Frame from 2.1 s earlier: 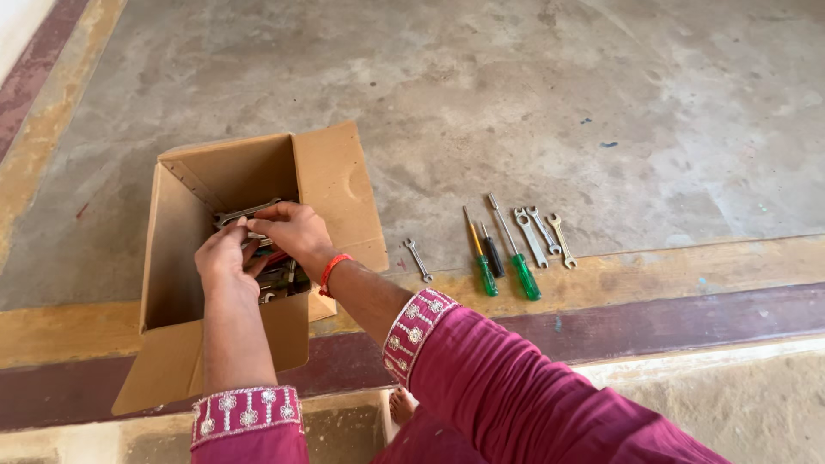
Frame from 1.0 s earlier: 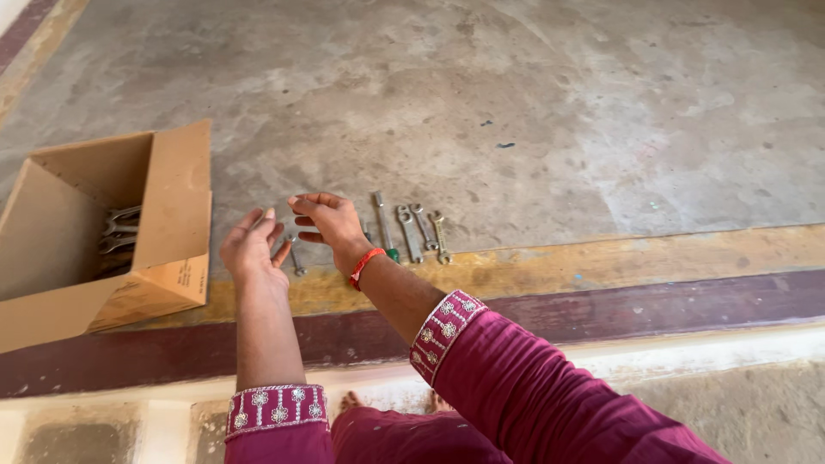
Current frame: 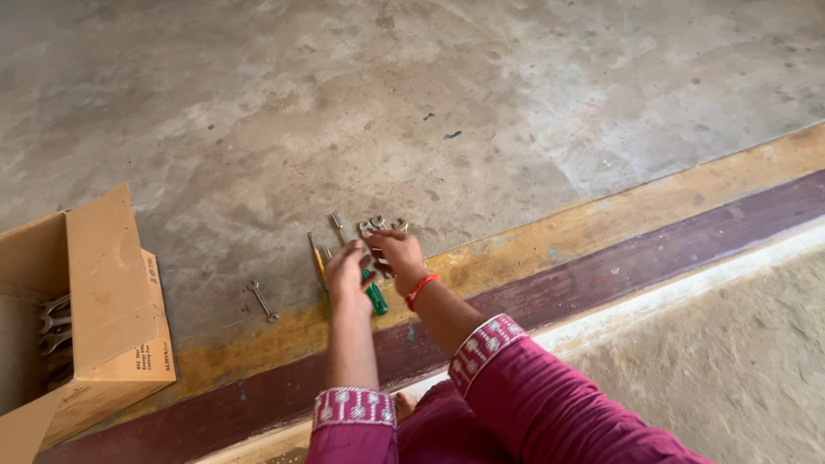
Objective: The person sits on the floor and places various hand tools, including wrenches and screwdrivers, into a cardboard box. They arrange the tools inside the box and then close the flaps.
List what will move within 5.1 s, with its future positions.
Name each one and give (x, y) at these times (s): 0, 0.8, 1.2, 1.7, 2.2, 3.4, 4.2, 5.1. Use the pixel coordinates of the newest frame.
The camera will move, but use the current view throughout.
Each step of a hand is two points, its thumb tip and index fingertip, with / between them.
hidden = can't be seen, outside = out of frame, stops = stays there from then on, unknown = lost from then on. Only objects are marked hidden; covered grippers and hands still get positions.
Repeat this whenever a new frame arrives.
brass-colored open-end wrench: (402, 228) (402, 228) (402, 228) (437, 246) (441, 256) (269, 282) (75, 324) (50, 342)
left hand: (360, 246)/(359, 241) (415, 265)/(416, 257) (418, 266)/(412, 252) (421, 262)/(416, 249) (423, 268)/(429, 266) (274, 302)/(260, 285) (122, 317)/(111, 308) (72, 367)/(64, 369)
right hand: (370, 236)/(370, 237) (427, 241)/(430, 237) (431, 245)/(430, 242) (431, 248)/(430, 248) (430, 254)/(432, 263) (280, 286)/(270, 277) (130, 316)/(127, 309) (108, 349)/(95, 344)

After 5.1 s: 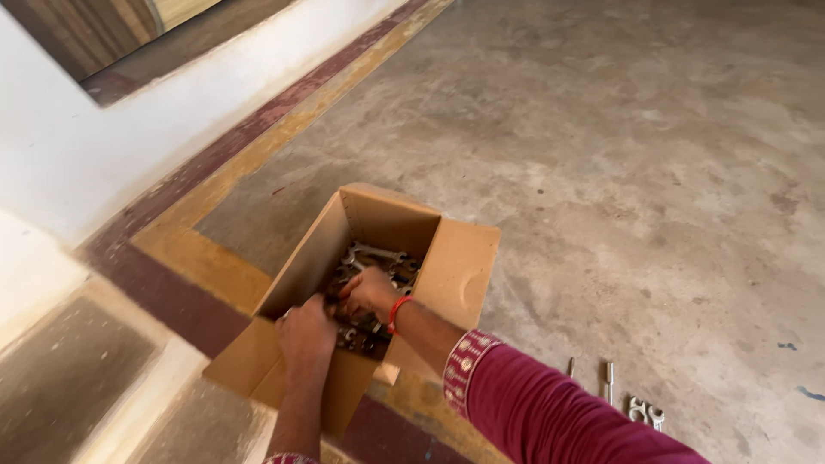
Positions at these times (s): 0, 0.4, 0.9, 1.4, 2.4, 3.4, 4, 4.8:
left hand: (328, 313)/(322, 308) (303, 310)/(306, 306) (308, 310)/(307, 316) (307, 312)/(309, 314) (339, 297)/(310, 279) (338, 279)/(283, 262) (524, 304)/(501, 272) (602, 393)/(592, 377)
right hand: (347, 308)/(342, 297) (347, 304)/(339, 295) (344, 297)/(345, 284) (347, 283)/(349, 273) (348, 267)/(353, 249) (396, 293)/(404, 272) (541, 313)/(534, 297) (646, 397)/(653, 394)

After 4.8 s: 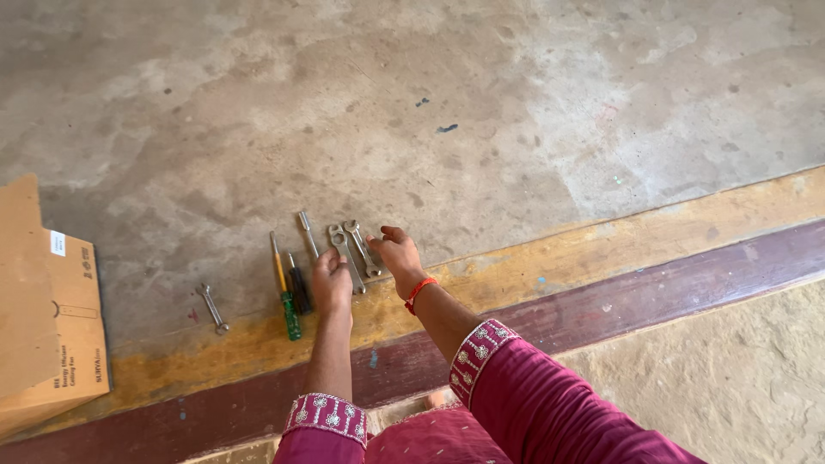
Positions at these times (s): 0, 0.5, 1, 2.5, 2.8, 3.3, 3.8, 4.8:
silver open-end wrench: (362, 249) (362, 249) (368, 250) (45, 288) outside outside outside outside
left hand: (343, 258)/(335, 250) (364, 263)/(354, 248) (363, 255)/(371, 261) (80, 262)/(75, 260) outside outside outside outside
right hand: (369, 238)/(383, 230) (375, 242)/(382, 237) (377, 252)/(372, 248) (117, 282)/(120, 273) (6, 303)/(9, 289) outside (39, 321)/(53, 312) outside/(25, 328)

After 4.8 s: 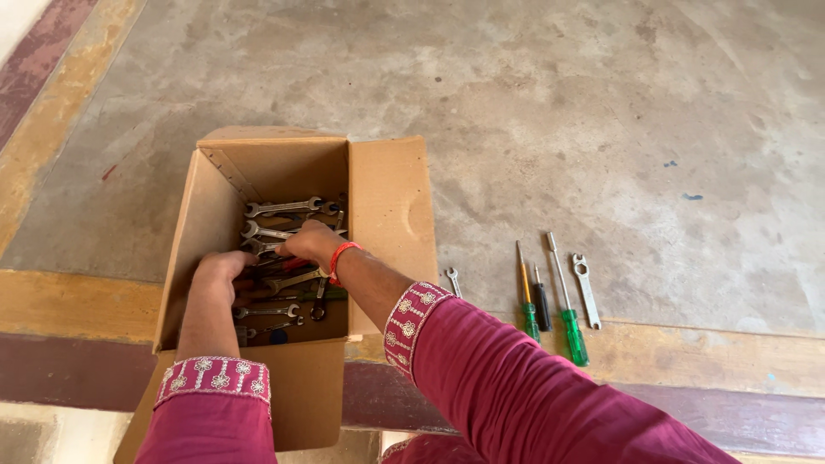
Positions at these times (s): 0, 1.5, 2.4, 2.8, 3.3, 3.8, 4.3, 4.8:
left hand: (255, 258)/(254, 263) (469, 239)/(461, 238) (533, 275)/(530, 275) (548, 277)/(543, 271) (552, 268)/(536, 267) (552, 261)/(542, 269) (560, 272)/(564, 281) (553, 269)/(551, 277)
right hand: (276, 250)/(297, 247) (502, 234)/(502, 222) (564, 271)/(563, 269) (573, 270)/(574, 269) (563, 270)/(562, 268) (561, 271)/(555, 274) (564, 282)/(555, 278) (566, 282)/(558, 274)

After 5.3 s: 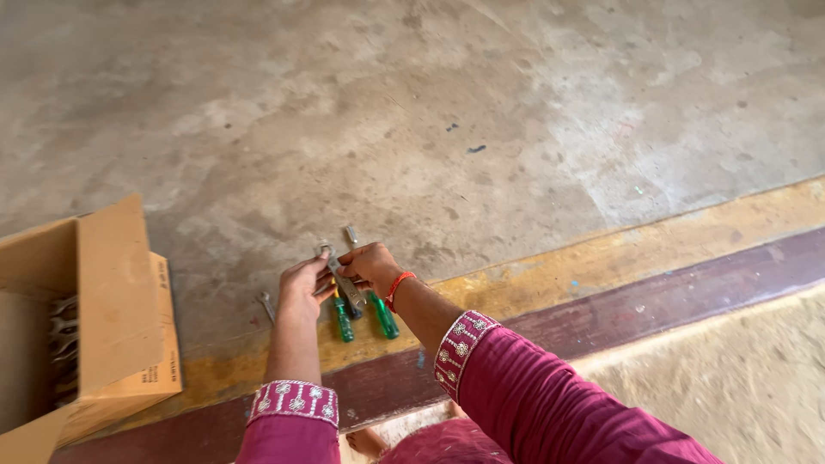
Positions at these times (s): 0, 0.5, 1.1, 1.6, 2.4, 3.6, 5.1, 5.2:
flat silver wrench with ring hole: (342, 280) (270, 274) (116, 313) (59, 361) (96, 380) (101, 305) (67, 316) (67, 316)
left hand: (328, 253)/(328, 258) (255, 252)/(253, 251) (107, 299)/(93, 286) (51, 362)/(49, 356) (79, 380)/(74, 384) (86, 314)/(79, 307) (42, 304)/(52, 304) (38, 304)/(48, 304)
right hand: (342, 269)/(338, 263) (281, 274)/(280, 264) (171, 305)/(180, 300) (114, 345)/(103, 332) (124, 375)/(143, 361) (140, 296)/(140, 284) (80, 315)/(88, 285) (81, 316)/(92, 286)

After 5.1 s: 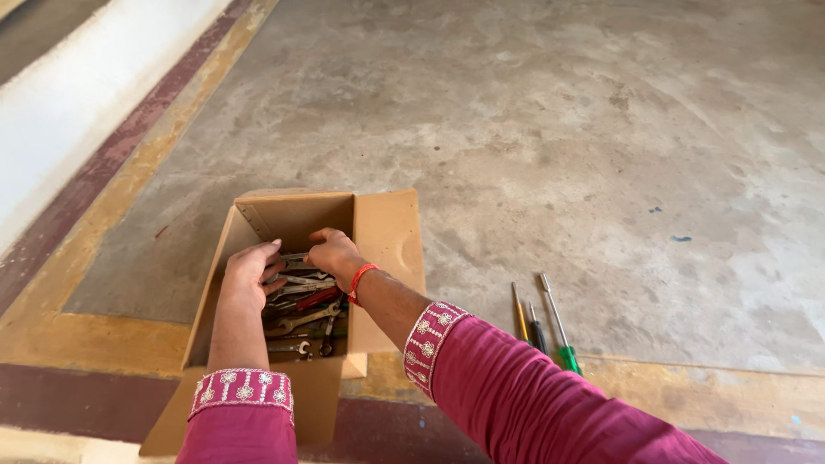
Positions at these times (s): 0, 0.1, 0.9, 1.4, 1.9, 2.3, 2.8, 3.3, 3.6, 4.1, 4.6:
left hand: (277, 242)/(276, 244) (279, 241)/(277, 243) (436, 268)/(426, 264) (498, 289)/(494, 286) (516, 305)/(508, 304) (524, 309)/(514, 306) (539, 320)/(526, 318) (523, 307)/(516, 308) (523, 303)/(515, 307) (525, 296)/(517, 309) (530, 295)/(530, 316)
right hand: (308, 261)/(312, 237) (311, 262)/(317, 238) (470, 283)/(465, 263) (525, 291)/(520, 274) (547, 300)/(547, 288) (563, 303)/(566, 298) (569, 311)/(571, 311) (536, 305)/(539, 307) (533, 301)/(535, 304) (530, 303)/(524, 314) (530, 321)/(528, 309)

